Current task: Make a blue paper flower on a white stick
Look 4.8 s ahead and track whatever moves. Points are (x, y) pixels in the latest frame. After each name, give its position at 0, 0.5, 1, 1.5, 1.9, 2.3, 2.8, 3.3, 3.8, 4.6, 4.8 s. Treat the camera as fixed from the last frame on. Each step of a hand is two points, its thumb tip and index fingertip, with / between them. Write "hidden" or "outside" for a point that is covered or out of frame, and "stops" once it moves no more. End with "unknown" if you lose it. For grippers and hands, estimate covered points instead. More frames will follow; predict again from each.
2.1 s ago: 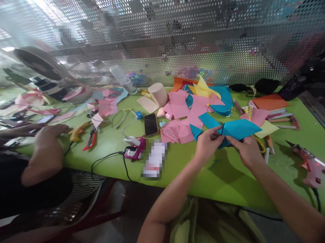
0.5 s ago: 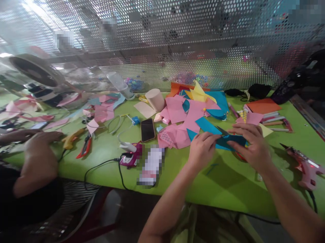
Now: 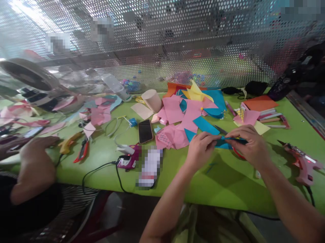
blue paper sheet for folding: (225, 142) (222, 142) (223, 141) (223, 143) (222, 143) (227, 150) (224, 151) (222, 138) (222, 137) (223, 138) (224, 141)
left hand: (214, 141)/(220, 138) (211, 139)/(214, 137) (208, 138)/(210, 138) (218, 141)/(219, 143) (211, 140)/(211, 142) (215, 142)/(215, 145) (217, 145)/(219, 144) (213, 137)/(215, 137) (214, 138)/(217, 137) stops
right hand: (226, 138)/(226, 138) (232, 136)/(232, 136) (232, 135)/(234, 134) (226, 140)/(225, 140) (230, 139)/(230, 137) (223, 140)/(224, 143) (222, 142)/(222, 143) (228, 139)/(227, 131) (225, 141)/(223, 133) (225, 141)/(222, 139) (228, 139)/(226, 137)

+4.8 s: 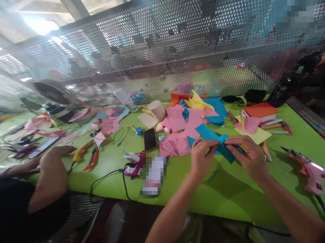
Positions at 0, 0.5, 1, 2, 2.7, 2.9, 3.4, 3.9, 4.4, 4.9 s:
blue paper sheet for folding: (225, 147) (227, 145) (231, 144) (225, 142) (228, 142) (229, 142) (231, 145) (232, 148) (225, 142) (223, 139)
left hand: (215, 144)/(219, 144) (215, 145)/(219, 144) (221, 148)/(225, 148) (214, 144)/(218, 141) (219, 147)/(223, 144) (219, 148)/(223, 144) (217, 146)/(221, 141) (219, 147)/(224, 143) (214, 144)/(217, 138) (214, 144)/(216, 138)
right hand: (229, 146)/(226, 143) (231, 141)/(229, 144) (227, 145)/(227, 141) (230, 142)/(234, 132) (225, 148)/(225, 144) (226, 148)/(225, 145) (231, 141)/(230, 139) (225, 147)/(227, 146) (228, 142)/(233, 133) (222, 148)/(223, 141)

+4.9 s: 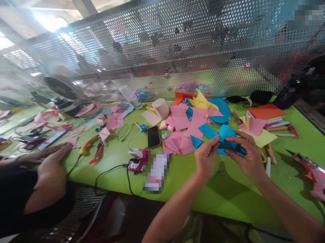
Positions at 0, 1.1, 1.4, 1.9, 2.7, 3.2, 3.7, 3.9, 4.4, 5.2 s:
blue paper sheet for folding: (227, 139) (233, 149) (228, 149) (234, 150) (233, 148) (234, 146) (234, 146) (233, 147) (229, 148) (227, 155)
left hand: (218, 143)/(221, 138) (218, 143)/(222, 141) (216, 141)/(217, 137) (219, 146)/(224, 144) (217, 146)/(222, 146) (217, 147)/(222, 146) (221, 147)/(221, 147) (219, 146)/(221, 146) (216, 148)/(225, 141) (221, 150)/(227, 140)
right hand: (227, 148)/(228, 141) (241, 140)/(240, 131) (237, 144)/(233, 138) (234, 150)/(230, 147) (232, 149)/(230, 146) (233, 148)/(232, 146) (234, 149)/(233, 145) (236, 148)/(234, 145) (250, 150)/(231, 138) (231, 153)/(227, 150)

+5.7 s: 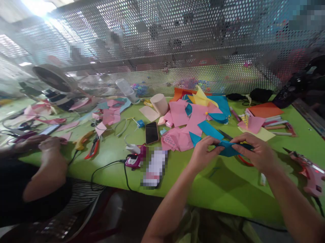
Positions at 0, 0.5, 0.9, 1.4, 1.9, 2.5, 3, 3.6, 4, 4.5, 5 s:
blue paper sheet for folding: (228, 148) (227, 146) (226, 148) (229, 148) (227, 147) (225, 149) (222, 145) (229, 151) (229, 145) (226, 144) (214, 136)
left hand: (223, 147)/(221, 146) (221, 146)/(221, 145) (224, 147)/(223, 146) (219, 143)/(216, 144) (217, 142)/(215, 144) (216, 142)/(216, 143) (219, 142)/(218, 145) (220, 150)/(221, 150) (221, 140)/(216, 137) (225, 140)/(220, 143) (213, 134)/(210, 140)
right hand: (233, 144)/(231, 144) (232, 145)/(230, 143) (231, 147)/(229, 144) (233, 146)/(229, 140) (232, 142)/(231, 144) (231, 142)/(230, 143) (228, 144)/(227, 145) (227, 145)/(226, 143) (238, 136)/(239, 138) (231, 140)/(233, 141) (220, 149)/(225, 150)

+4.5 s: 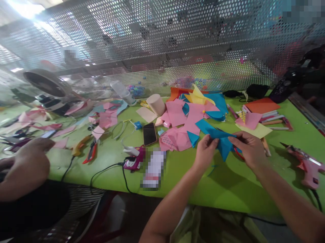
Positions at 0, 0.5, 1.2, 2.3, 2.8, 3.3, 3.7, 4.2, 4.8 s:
blue paper sheet for folding: (223, 142) (211, 135) (215, 137) (215, 138) (219, 147) (223, 139) (220, 140) (220, 146) (222, 143)
left hand: (222, 138)/(218, 141) (210, 133)/(207, 138) (211, 133)/(209, 140) (213, 135)/(211, 139) (218, 140)/(216, 143) (221, 139)/(217, 137) (217, 140)/(212, 138) (215, 140)/(214, 139) (221, 141)/(220, 144)
right hand: (228, 137)/(230, 138) (218, 147)/(222, 147) (216, 151)/(223, 153) (221, 145)/(226, 149) (227, 141)/(223, 140) (228, 138)/(230, 136) (226, 141)/(226, 136) (229, 141)/(228, 140) (231, 140)/(226, 140)

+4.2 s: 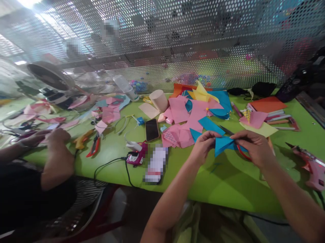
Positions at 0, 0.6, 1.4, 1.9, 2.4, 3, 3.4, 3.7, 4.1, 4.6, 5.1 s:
blue paper sheet for folding: (224, 144) (226, 142) (227, 141) (227, 140) (232, 138) (234, 139) (230, 141) (232, 142) (232, 140) (226, 142) (226, 141)
small folded blue paper petal: (195, 134) (195, 134) (195, 134) (195, 134) (197, 136) (199, 138) (213, 138) (220, 143) (221, 142) (219, 138) (220, 138)
left hand: (219, 138)/(218, 137) (226, 139)/(224, 142) (226, 138)/(219, 143) (228, 142)/(218, 145) (209, 132)/(210, 132) (196, 134)/(195, 132) (213, 132)/(210, 129) (221, 135)/(220, 132) (218, 136)/(217, 133) (224, 137)/(220, 136) (225, 137)/(220, 137)
right hand: (233, 139)/(233, 138) (235, 139)/(231, 139) (234, 134)/(233, 140) (233, 135)/(234, 137) (240, 131)/(242, 130) (236, 133)/(236, 131) (233, 137)/(232, 131) (230, 140)/(230, 131) (236, 137)/(235, 131) (229, 142)/(221, 136) (227, 142)/(219, 135)

